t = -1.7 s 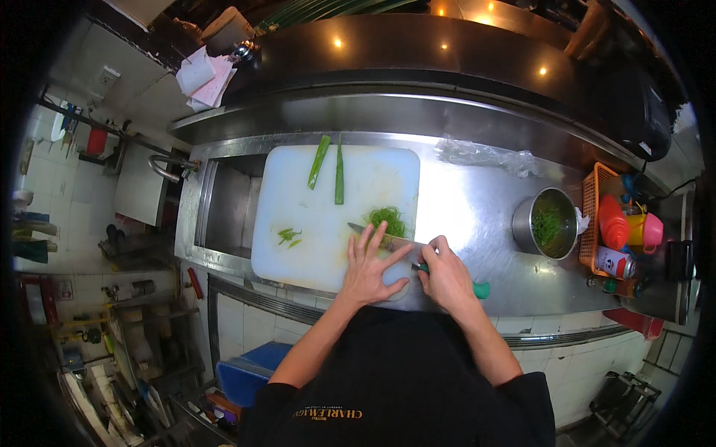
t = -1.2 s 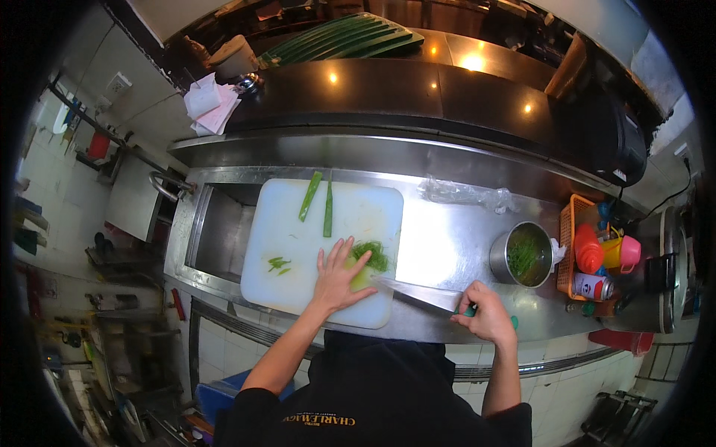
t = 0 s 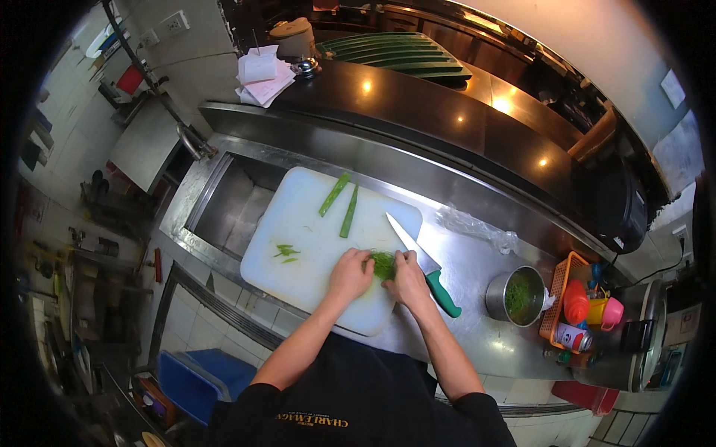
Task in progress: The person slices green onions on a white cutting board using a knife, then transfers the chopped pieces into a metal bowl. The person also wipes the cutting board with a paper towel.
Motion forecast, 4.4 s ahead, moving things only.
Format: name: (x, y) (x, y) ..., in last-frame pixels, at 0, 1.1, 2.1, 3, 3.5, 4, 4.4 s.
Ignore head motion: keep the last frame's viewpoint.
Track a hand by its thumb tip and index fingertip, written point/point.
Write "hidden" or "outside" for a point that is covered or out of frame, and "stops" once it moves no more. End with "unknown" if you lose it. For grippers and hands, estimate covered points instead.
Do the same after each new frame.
pile of shredded green onion: (383, 265) (367, 259) (456, 266) (516, 283) (516, 285) hidden hidden
left hand: (369, 262)/(366, 252) (358, 258)/(357, 257) (329, 263)/(328, 262) (338, 242)/(334, 241) (345, 223)/(334, 214) (371, 280)/(370, 266) (365, 258)/(361, 254)
right hand: (385, 282)/(396, 253) (373, 264)/(366, 251) (444, 270)/(445, 264) (506, 297)/(507, 287) (522, 294)/(522, 290) (522, 288)/(526, 282) (390, 278)/(397, 263)

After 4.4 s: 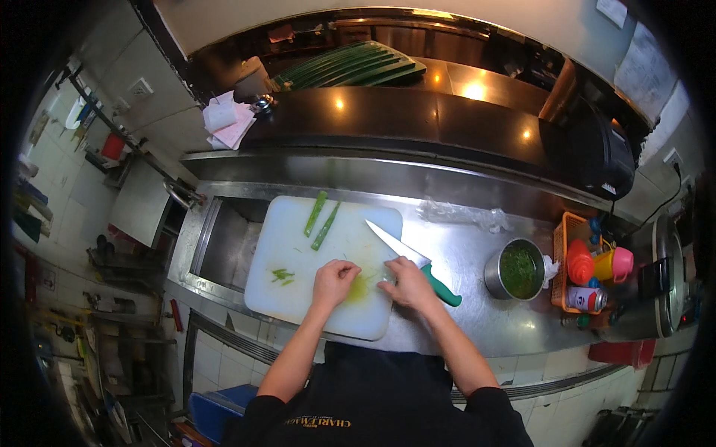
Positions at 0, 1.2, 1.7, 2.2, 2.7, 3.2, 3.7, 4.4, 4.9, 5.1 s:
light green onion leaf with blunt ends: (314, 213) (314, 213) (314, 213) (316, 210) (349, 295) (383, 293) (373, 276) (371, 276) (380, 283) (375, 284)
dark green onion leaf with pointed tip: (324, 228) (324, 228) (330, 227) (327, 237) (327, 237) (327, 231) (349, 244) (364, 269) (361, 279) (362, 283)
left hand: (357, 271)/(353, 268) (319, 242)/(314, 240) (329, 249)/(323, 246) (310, 225)/(305, 221) (339, 281)/(346, 277) (326, 241)/(316, 237) (349, 264)/(343, 265) (363, 280)/(360, 270) (359, 283)/(357, 274) (360, 283)/(357, 276)
right hand: (385, 285)/(389, 269) (538, 267)/(542, 263) (500, 274)/(501, 269) (400, 294)/(402, 294) (369, 290)/(361, 286) (379, 294)/(385, 293) (369, 281)/(375, 278) (369, 279)/(374, 280) (379, 286)/(384, 279) (377, 288)/(379, 279)

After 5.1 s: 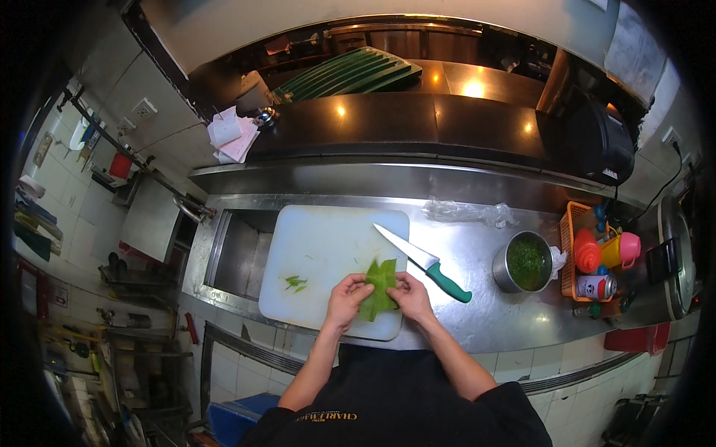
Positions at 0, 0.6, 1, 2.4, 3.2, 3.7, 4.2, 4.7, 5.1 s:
light green onion leaf with blunt ends: (385, 285) (384, 291) (385, 297) (392, 294) (392, 297) (392, 298) (394, 306) (393, 302) (385, 296)
dark green onion leaf with pointed tip: (373, 285) (381, 293) (385, 295) (393, 290) (394, 292) (394, 293) hidden hidden hidden
left hand: (370, 285)/(367, 279) (380, 284)/(376, 276) (384, 289)/(382, 280) (391, 294)/(388, 283) (390, 294)/(387, 290) (392, 297)/(389, 292) (386, 295)/(389, 287) (393, 298)/(391, 287) (386, 292)/(385, 284)
right hand: (388, 290)/(389, 280) (386, 289)/(385, 286) (390, 293)/(388, 286) (396, 289)/(396, 289) (397, 290)/(395, 288) (397, 292)/(396, 288) (403, 292)/(395, 292) (399, 292)/(398, 285) (401, 308)/(394, 294)

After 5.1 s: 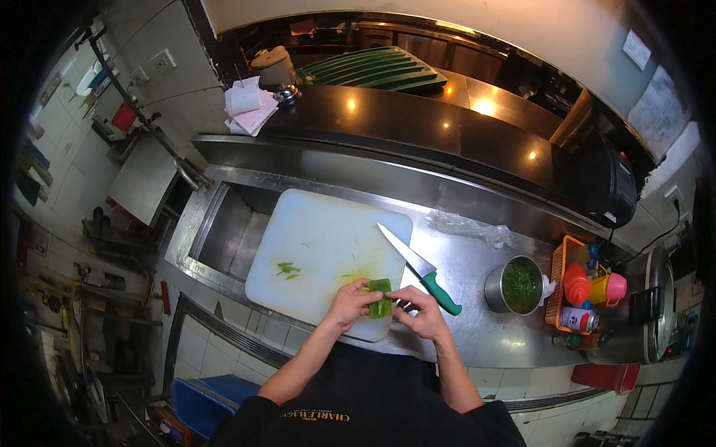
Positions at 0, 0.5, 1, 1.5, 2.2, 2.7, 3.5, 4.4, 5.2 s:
light green onion leaf with blunt ends: (380, 297) (385, 293) (382, 288) (383, 294) (379, 298) (379, 304) (380, 310) (368, 305) (368, 290)
left hand: (380, 293)/(379, 285) (380, 297)/(381, 288) (379, 295)/(377, 285) (381, 298)/(381, 289) (378, 303)/(379, 295) (379, 309)/(381, 302) (373, 309)/(377, 304) (365, 309)/(362, 303) (364, 296)/(363, 297)
right hand: (393, 312)/(388, 296) (392, 304)/(393, 299) (390, 296)/(394, 288) (388, 299)/(389, 293) (386, 307)/(387, 302) (385, 308)/(387, 304) (381, 315)/(382, 306) (372, 309)/(373, 301) (411, 281)/(418, 273)

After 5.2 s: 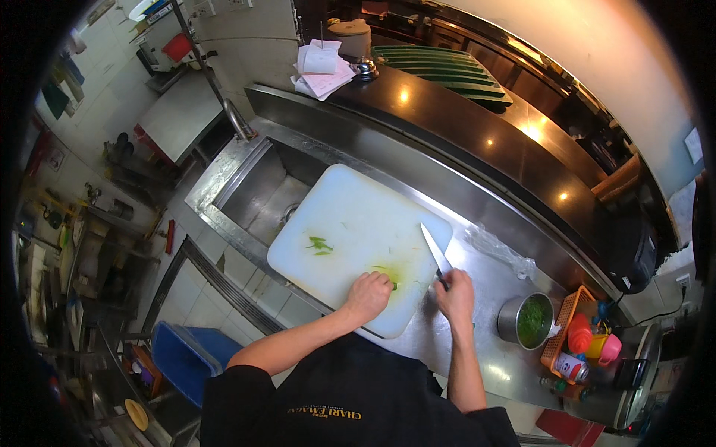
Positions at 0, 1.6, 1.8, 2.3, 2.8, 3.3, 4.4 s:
green-handled knife: (442, 266) (403, 309) stops
right hand: (435, 287)/(443, 282) (408, 336)/(411, 329) (406, 334)/(409, 328) (404, 334)/(408, 324) (405, 336)/(407, 328) (402, 335)/(406, 329) (401, 330)/(403, 322)

